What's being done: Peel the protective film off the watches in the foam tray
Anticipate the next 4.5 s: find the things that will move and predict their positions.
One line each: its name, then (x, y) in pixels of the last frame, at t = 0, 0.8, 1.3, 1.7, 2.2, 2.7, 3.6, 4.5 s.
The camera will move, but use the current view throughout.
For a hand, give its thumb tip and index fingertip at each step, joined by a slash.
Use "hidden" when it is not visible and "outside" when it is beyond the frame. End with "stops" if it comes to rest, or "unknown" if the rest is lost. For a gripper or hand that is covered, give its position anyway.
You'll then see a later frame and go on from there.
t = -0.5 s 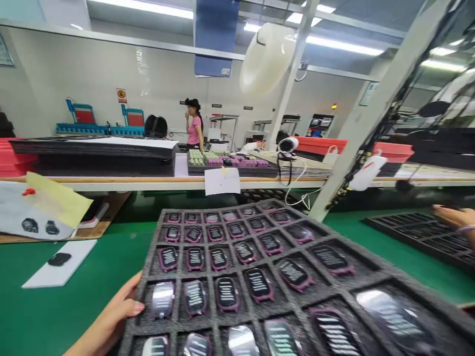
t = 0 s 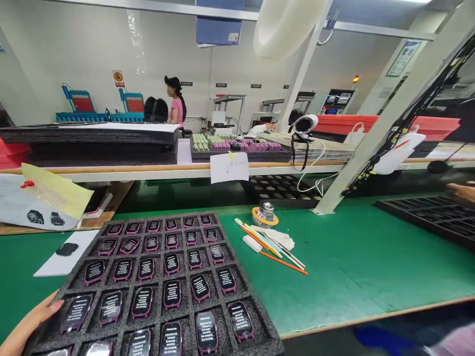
black foam tray of watches: (222, 281) (177, 284) stops

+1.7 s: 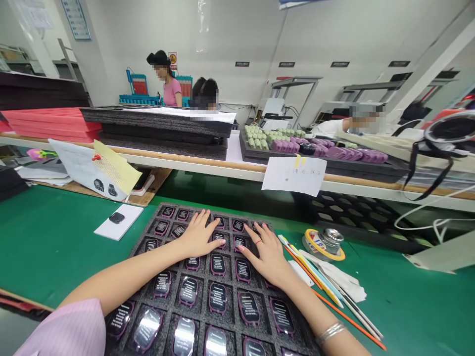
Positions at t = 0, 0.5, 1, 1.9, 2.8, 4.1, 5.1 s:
black foam tray of watches: (204, 282) (205, 281) (204, 282) (205, 286) (206, 285) (208, 280) (209, 252)
left hand: (224, 241)/(219, 219) (223, 241)/(218, 219) (217, 247)/(212, 222) (217, 268)/(213, 236) (218, 303)/(219, 261) (212, 346)/(218, 276) (211, 322)/(216, 270)
right hand: (240, 245)/(244, 226) (239, 238)/(244, 221) (240, 265)/(242, 240) (266, 276)/(267, 248) (278, 303)/(274, 276) (294, 315)/(286, 283) (244, 266)/(241, 245)

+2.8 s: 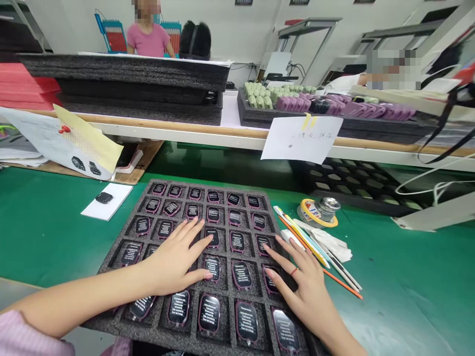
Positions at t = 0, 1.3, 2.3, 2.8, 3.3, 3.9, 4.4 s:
black foam tray of watches: (199, 259) (200, 256) (203, 229) (202, 228) stops
left hand: (211, 275)/(212, 236) (205, 314)/(210, 251) (205, 291)/(209, 246) (215, 276)/(212, 237) (212, 281)/(216, 250) (199, 289)/(209, 266) (198, 289)/(209, 267)
right hand: (270, 270)/(267, 246) (285, 280)/(279, 252) (238, 239)/(235, 218) (242, 267)/(242, 237) (263, 271)/(264, 243) (272, 274)/(276, 247) (266, 282)/(278, 251)

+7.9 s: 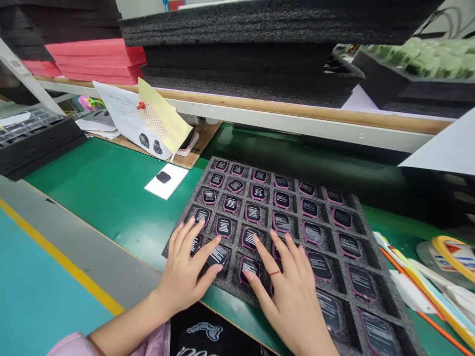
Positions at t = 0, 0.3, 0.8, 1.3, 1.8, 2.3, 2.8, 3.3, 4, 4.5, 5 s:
orange stick: (448, 336) (448, 336) (448, 336) (448, 336) (448, 336) (448, 336) (448, 336) (448, 336) (448, 336) (449, 331) outside
left hand: (215, 261)/(220, 238) (231, 260)/(227, 228) (207, 244)/(202, 215) (193, 253)/(194, 230) (182, 264)/(190, 248) (189, 252)/(191, 225) (215, 219)/(210, 196) (223, 227)/(220, 200) (232, 231)/(227, 199) (244, 303)/(253, 292) (263, 330)/(259, 306)
right hand: (248, 270)/(256, 238) (256, 271)/(264, 239) (252, 273)/(256, 245) (225, 265)/(232, 232) (229, 258)/(236, 227) (238, 254)/(241, 220) (238, 227)/(241, 201) (246, 233)/(250, 207) (269, 247)/(277, 215) (472, 330)/(462, 338) outside

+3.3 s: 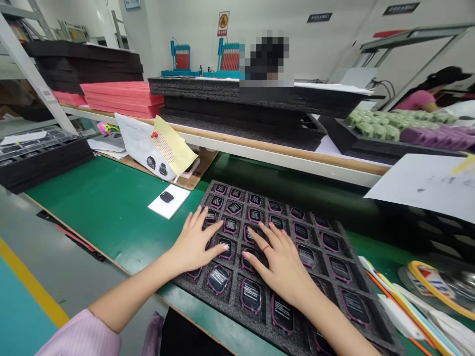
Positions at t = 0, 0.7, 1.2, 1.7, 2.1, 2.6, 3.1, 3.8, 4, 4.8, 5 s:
orange stick: (419, 346) (419, 346) outside outside (399, 240) (401, 242) (369, 237) (392, 230) (406, 239) (402, 239) (411, 243)
purple watch with black screen: (322, 222) (322, 222) (322, 222) (322, 222) (322, 222) (326, 231) (331, 241) (327, 239) (327, 237) (329, 238) (336, 243)
purple watch with black screen: (297, 213) (297, 213) (297, 213) (297, 213) (297, 213) hidden hidden hidden hidden hidden (304, 232)
left hand: (226, 246)/(222, 220) (235, 251)/(228, 220) (249, 327)/(257, 315) outside/(263, 331) (303, 281)/(299, 278) (345, 257)/(335, 244) (337, 250)/(336, 239) (330, 246)/(333, 238) (329, 247)/(327, 228) (331, 248)/(316, 229) (313, 244)/(305, 232)
right hand: (247, 254)/(250, 228) (270, 267)/(275, 237) outside outside (385, 223)/(368, 231) (396, 232)/(379, 222) (363, 249)/(350, 233) (374, 218)/(358, 216) (374, 224)/(345, 229) (374, 227)/(349, 236) (377, 225)/(345, 225)

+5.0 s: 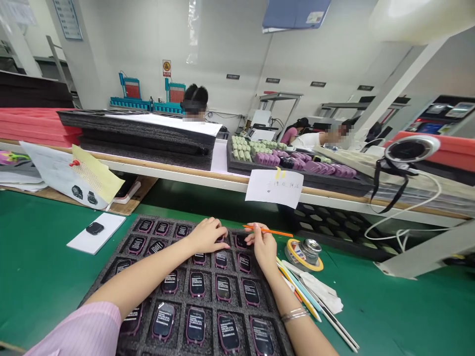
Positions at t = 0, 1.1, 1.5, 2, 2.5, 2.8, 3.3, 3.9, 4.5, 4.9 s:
orange stick: (268, 231) (243, 226) (242, 226) (229, 219) (221, 222) (220, 222) (231, 235) (227, 241) (226, 243) (260, 236)
left hand: (229, 247)/(224, 238) (224, 247)/(219, 228) (224, 241)/(212, 231) (203, 245)/(202, 236) (202, 246)/(201, 227) (204, 245)/(201, 231) (202, 269)/(202, 255) (202, 271)/(200, 245) (201, 270)/(200, 246) (224, 278)/(226, 260)
right hand: (254, 223)/(247, 226) (227, 224)/(228, 229) (226, 225)/(229, 230) (213, 216)/(214, 221) (206, 221)/(209, 227) (204, 223)/(209, 229) (212, 233)/(216, 235) (208, 241)/(213, 245) (206, 243)/(212, 247) (238, 230)/(240, 233)

